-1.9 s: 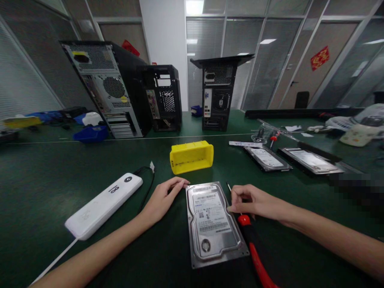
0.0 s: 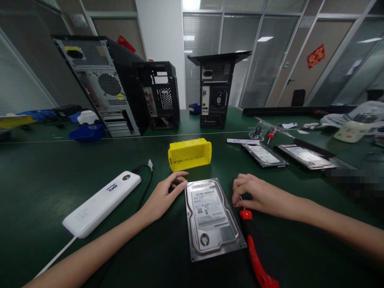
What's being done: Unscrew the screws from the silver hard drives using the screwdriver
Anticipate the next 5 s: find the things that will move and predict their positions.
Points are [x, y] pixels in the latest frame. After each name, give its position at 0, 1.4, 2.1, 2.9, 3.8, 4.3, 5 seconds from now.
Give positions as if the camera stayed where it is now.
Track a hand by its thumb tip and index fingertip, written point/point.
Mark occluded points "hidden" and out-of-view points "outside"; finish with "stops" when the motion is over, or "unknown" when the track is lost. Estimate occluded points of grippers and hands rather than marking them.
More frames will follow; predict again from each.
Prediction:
left hand: [186, 181]/[189, 175] [226, 221]/[231, 203] [202, 193]/[209, 179] [204, 184]/[207, 172] [202, 183]/[205, 172] [204, 189]/[209, 185] [205, 191]/[210, 189]
right hand: [236, 206]/[235, 206] [237, 206]/[229, 209] [240, 207]/[227, 209] [241, 209]/[226, 209] [234, 209]/[226, 209] [235, 210]/[227, 207] [236, 207]/[229, 202]

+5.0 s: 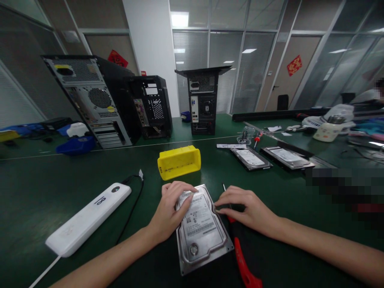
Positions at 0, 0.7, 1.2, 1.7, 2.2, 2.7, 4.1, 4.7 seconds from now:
red and black screwdriver: [236, 234] [238, 234] [277, 139] [237, 159] [235, 160] [228, 160] [239, 165] [224, 161]
left hand: [192, 197]/[197, 195] [216, 228]/[223, 210] [218, 227]/[224, 211] [218, 226]/[222, 211] [217, 227]/[221, 212] [219, 227]/[219, 212] [222, 219]/[220, 211] [222, 221]/[220, 212]
right hand: [221, 211]/[215, 206] [247, 252]/[236, 252] [274, 143]/[299, 94] [235, 165]/[245, 122] [231, 163]/[238, 126] [222, 162]/[220, 136] [229, 142]/[235, 144] [219, 140]/[215, 148]

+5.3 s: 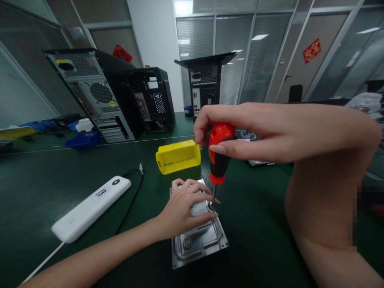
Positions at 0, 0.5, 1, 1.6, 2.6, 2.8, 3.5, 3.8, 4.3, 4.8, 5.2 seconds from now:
red and black screwdriver: [220, 162] [221, 158] [218, 159] [215, 157] [209, 157] [213, 157] [217, 154] [225, 155] [227, 156] [226, 157] [223, 154]
left hand: [217, 218]/[218, 206] [218, 217]/[215, 208] [217, 207]/[217, 208] [217, 207]/[216, 206] [217, 208]/[216, 206] [217, 207]/[216, 205] [217, 206]/[220, 208] [217, 207]/[218, 208] [217, 220]/[219, 209] stops
right hand: [213, 150]/[197, 146] [210, 146]/[200, 141] [203, 151]/[195, 152] [205, 151]/[185, 135] [190, 149]/[187, 144] [203, 146]/[189, 142] [209, 140]/[191, 125] [228, 147]/[207, 140] [225, 144]/[202, 132] [235, 159]/[203, 134] [228, 156]/[202, 135]

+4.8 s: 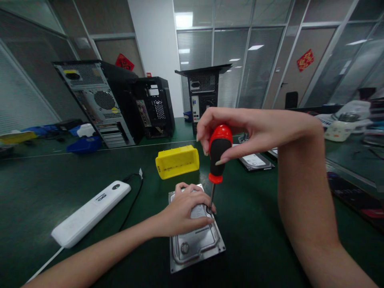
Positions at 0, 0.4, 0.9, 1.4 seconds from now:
right hand: [226, 165]/[198, 143] [222, 161]/[198, 142] [220, 168]/[209, 153] [231, 168]/[216, 159]

